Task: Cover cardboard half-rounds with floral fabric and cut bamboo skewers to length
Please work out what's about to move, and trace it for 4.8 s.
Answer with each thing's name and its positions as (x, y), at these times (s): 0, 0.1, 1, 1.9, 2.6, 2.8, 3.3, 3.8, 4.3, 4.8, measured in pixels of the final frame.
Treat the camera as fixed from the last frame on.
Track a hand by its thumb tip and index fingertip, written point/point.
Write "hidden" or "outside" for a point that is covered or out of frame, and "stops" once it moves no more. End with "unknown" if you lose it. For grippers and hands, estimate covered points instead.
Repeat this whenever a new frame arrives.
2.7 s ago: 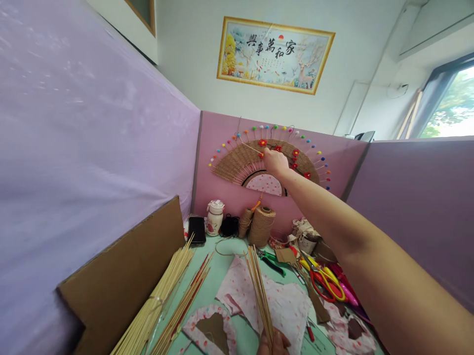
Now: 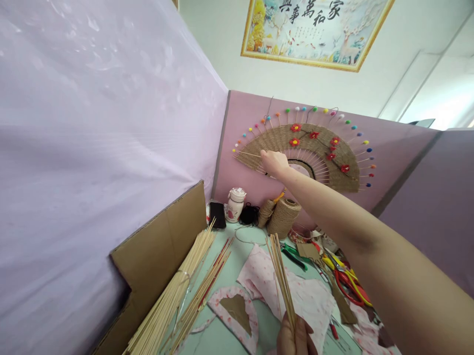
handful of bamboo skewers: hidden hidden hidden outside outside outside outside outside (247, 353) (240, 342)
right hand: (262, 163)/(259, 160) (261, 164)/(258, 162) (259, 166)/(257, 166) outside outside outside outside outside outside (295, 352)/(284, 346)

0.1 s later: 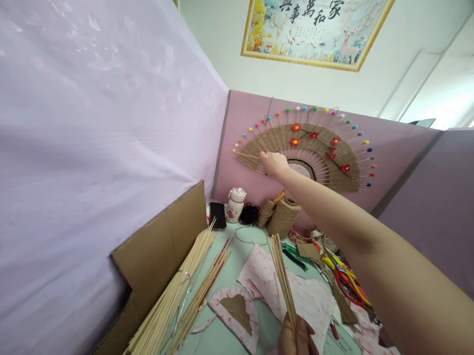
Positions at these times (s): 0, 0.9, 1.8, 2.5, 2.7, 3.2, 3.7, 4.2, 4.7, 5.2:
handful of bamboo skewers: hidden hidden outside outside outside outside outside (247, 353) (241, 342) outside
single bamboo skewer: hidden hidden outside outside outside outside outside outside outside (298, 354)
right hand: (261, 164)/(259, 162) (259, 166)/(257, 166) outside outside outside outside outside outside (295, 352)/(284, 345) (287, 331)/(288, 337)

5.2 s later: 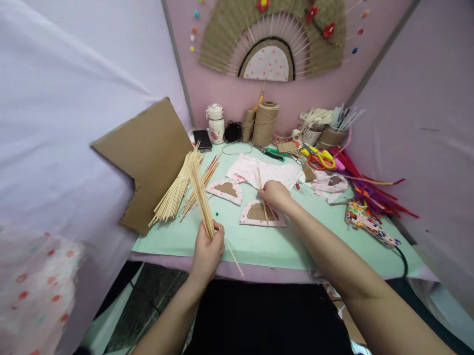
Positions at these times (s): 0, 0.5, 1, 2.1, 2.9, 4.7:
handful of bamboo skewers: (203, 203) (270, 162) (335, 188) (328, 189) (334, 187) (344, 183)
single bamboo skewer: (228, 247) (288, 180) hidden hidden hidden hidden
single bamboo skewer: (264, 200) (316, 191) hidden hidden hidden hidden
single bamboo skewer: (266, 202) (320, 188) hidden hidden hidden hidden
single bamboo skewer: (261, 192) (318, 186) hidden hidden hidden hidden
left hand: (220, 231)/(210, 230) (285, 197)/(283, 200) (327, 215)/(325, 215) (316, 212)/(320, 212) (314, 214)/(317, 220) (337, 193)/(335, 196)
right hand: (258, 193)/(260, 197) (307, 194)/(311, 200) (323, 211)/(324, 208) (318, 193)/(310, 187) (325, 191)/(314, 188) (373, 157)/(353, 170)

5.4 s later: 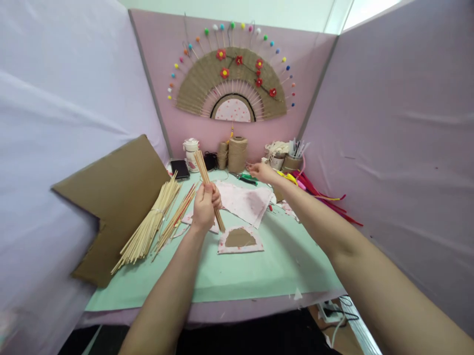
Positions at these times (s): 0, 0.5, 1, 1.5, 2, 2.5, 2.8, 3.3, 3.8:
handful of bamboo skewers: (210, 191) (207, 203) (211, 192) (224, 192) (225, 191) (220, 189) (249, 217) (255, 251) (251, 245)
green-handled snips: (247, 178) (239, 177) (252, 178) (274, 214) (265, 210) (235, 195) (242, 196) stops
left hand: (209, 182)/(210, 193) (204, 192)/(207, 203) (209, 197)/(211, 207) (223, 195)/(223, 204) (223, 197)/(225, 206) (220, 192)/(220, 204) (249, 211)/(245, 227) (260, 226)/(255, 242) (254, 231)/(255, 241)
right hand: (241, 171)/(243, 172) (229, 181)/(231, 176) (251, 186)/(250, 186) (274, 227)/(276, 228) (267, 222)/(267, 221) (230, 203)/(232, 199) (250, 204)/(239, 202) (247, 223)/(252, 229) (246, 215)/(250, 222)

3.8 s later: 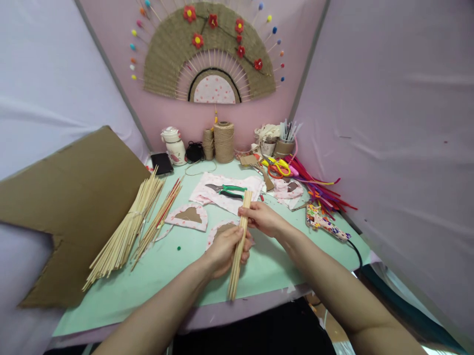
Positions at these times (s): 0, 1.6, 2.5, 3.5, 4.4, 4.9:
handful of bamboo skewers: (240, 245) (242, 233) (252, 249) (207, 231) (230, 246) (227, 248)
white marker with red tip: hidden (267, 206) (283, 233) (245, 214) (268, 249) (262, 256)
fabric-edged cardboard half-round: (222, 234) (222, 234) (222, 234) (227, 211) stops
left hand: (242, 229)/(244, 239) (254, 224)/(246, 233) (257, 240)/(257, 256) (214, 224)/(215, 225) (237, 263)/(227, 237) (243, 278)/(227, 238)
right hand: (232, 212)/(238, 218) (257, 216)/(259, 212) (257, 243)/(267, 236) (236, 223)/(234, 219) (256, 257)/(252, 254) (254, 260)/(247, 259)

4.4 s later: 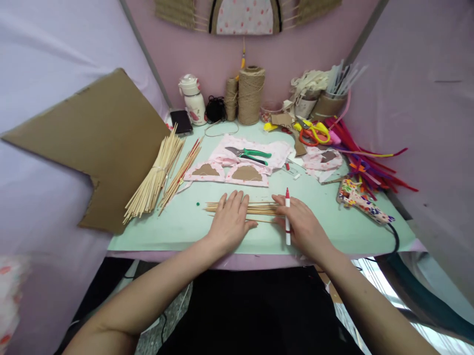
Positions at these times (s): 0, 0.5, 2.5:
white marker with red tip: (287, 217) (280, 222) (316, 201)
left hand: (251, 224)/(244, 200) (257, 238)/(244, 201) (219, 201)/(212, 181)
right hand: (273, 222)/(269, 219) (269, 225)/(262, 223) (300, 200)/(297, 193)

